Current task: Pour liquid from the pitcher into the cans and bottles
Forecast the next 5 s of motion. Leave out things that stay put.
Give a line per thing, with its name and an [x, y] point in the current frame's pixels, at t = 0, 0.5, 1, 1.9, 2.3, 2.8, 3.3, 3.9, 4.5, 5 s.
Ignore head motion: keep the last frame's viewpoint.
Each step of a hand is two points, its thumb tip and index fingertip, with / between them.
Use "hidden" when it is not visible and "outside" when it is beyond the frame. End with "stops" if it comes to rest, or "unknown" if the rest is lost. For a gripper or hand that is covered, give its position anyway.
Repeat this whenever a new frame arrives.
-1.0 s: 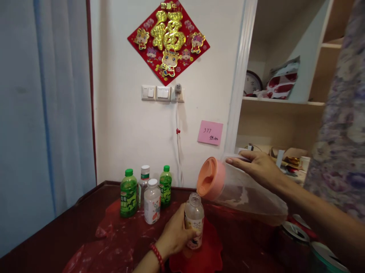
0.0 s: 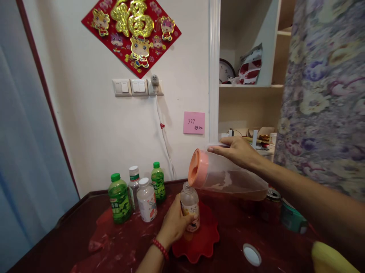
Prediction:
clear pitcher with orange lid: [227, 176] [227, 176] [228, 178] [229, 178] [231, 178] [230, 179] [226, 190] [235, 192] [243, 193] [243, 193]
white bottle cap: [252, 255] [252, 255] [252, 255] [252, 255] [252, 255] [252, 255] [252, 255] [252, 255] [252, 255] [234, 243]
left hand: [193, 217]/[190, 197] [193, 217]/[190, 197] [194, 216]/[190, 199] [194, 216]/[190, 198] [194, 217]/[190, 198] [193, 217]/[190, 198] [195, 215]/[191, 194] [196, 211]/[190, 192] [196, 211]/[189, 193] [195, 215]/[192, 196]
right hand: [209, 148]/[226, 153] [207, 148]/[228, 152] [208, 149]/[231, 153] [209, 149]/[232, 153] [209, 150]/[230, 154] [209, 150]/[229, 156] [233, 160]/[244, 173] [259, 178]/[261, 193] [273, 230]/[272, 227] [242, 259]/[227, 240]

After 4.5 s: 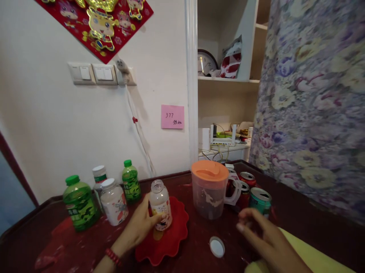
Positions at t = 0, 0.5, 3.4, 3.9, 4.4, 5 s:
clear bottle with yellow-patterned label: [160, 206] [161, 209] [180, 178] stops
clear bottle with pink-patterned label: [114, 203] [114, 203] [114, 203] [113, 208] [136, 202] [150, 233]
white bottle cap: [217, 246] [197, 243] [179, 161] stops
white bottle cap: [108, 184] [108, 184] [108, 184] [105, 189] [149, 188] [174, 221]
left hand: [164, 212]/[160, 194] [162, 218]/[162, 196] [182, 182]/[175, 170] [118, 204]/[99, 194] [134, 214]/[130, 189] [134, 253]/[152, 209]
right hand: [235, 224]/[235, 221] [204, 258]/[191, 240] unknown

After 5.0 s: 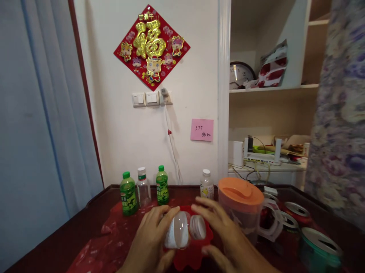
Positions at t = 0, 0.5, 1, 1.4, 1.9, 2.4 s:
clear pitcher with orange lid: [241, 208] [241, 208] [241, 208] [240, 212] [236, 214] [223, 203]
clear bottle with pink-patterned label: [178, 231] [176, 211] [182, 213] [182, 216] stops
white bottle cap: [199, 227] [220, 245] hidden hidden hidden hidden
left hand: [165, 242]/[181, 210] [178, 225]/[177, 198] [189, 215]/[180, 197] [188, 219]/[180, 198] [187, 222]/[180, 200] [186, 226]/[182, 201]
right hand: [204, 242]/[193, 211] [227, 261]/[211, 244] [276, 224]/[270, 214] [266, 209]/[263, 217] [259, 200]/[257, 209] [234, 173]/[241, 183]

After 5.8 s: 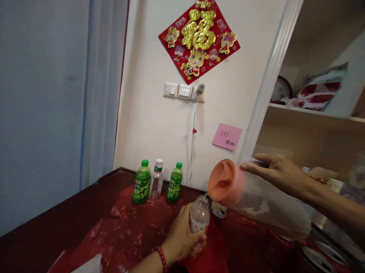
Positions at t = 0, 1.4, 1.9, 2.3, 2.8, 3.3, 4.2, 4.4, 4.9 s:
right hand: [241, 164]/[253, 174] [240, 164]/[261, 174] [239, 163]/[261, 173] [238, 163]/[259, 172] [239, 163]/[264, 170] stops

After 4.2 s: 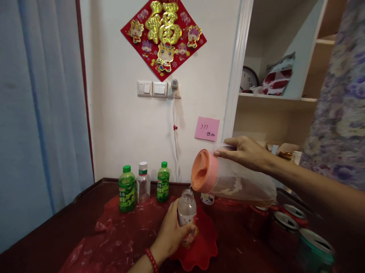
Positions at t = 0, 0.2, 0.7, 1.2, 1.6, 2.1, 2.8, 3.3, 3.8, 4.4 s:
clear pitcher with orange lid: [233, 179] [233, 179] [233, 179] [235, 178] [233, 180] [232, 181] [232, 182] [233, 182] [234, 184] [233, 199]
right hand: [213, 152]/[235, 154] [213, 152]/[236, 154] [212, 151]/[233, 155] [211, 151]/[233, 154] [211, 153]/[234, 155] [211, 155]/[232, 158] [212, 155]/[231, 158] [212, 155]/[231, 158] [211, 156]/[232, 159] [233, 167]/[246, 177]

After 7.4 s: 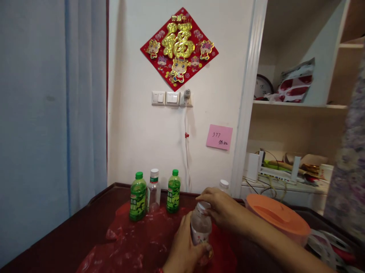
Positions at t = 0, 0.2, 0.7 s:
right hand: [207, 212]/[194, 204] [205, 213]/[192, 205] [194, 206]/[202, 199]

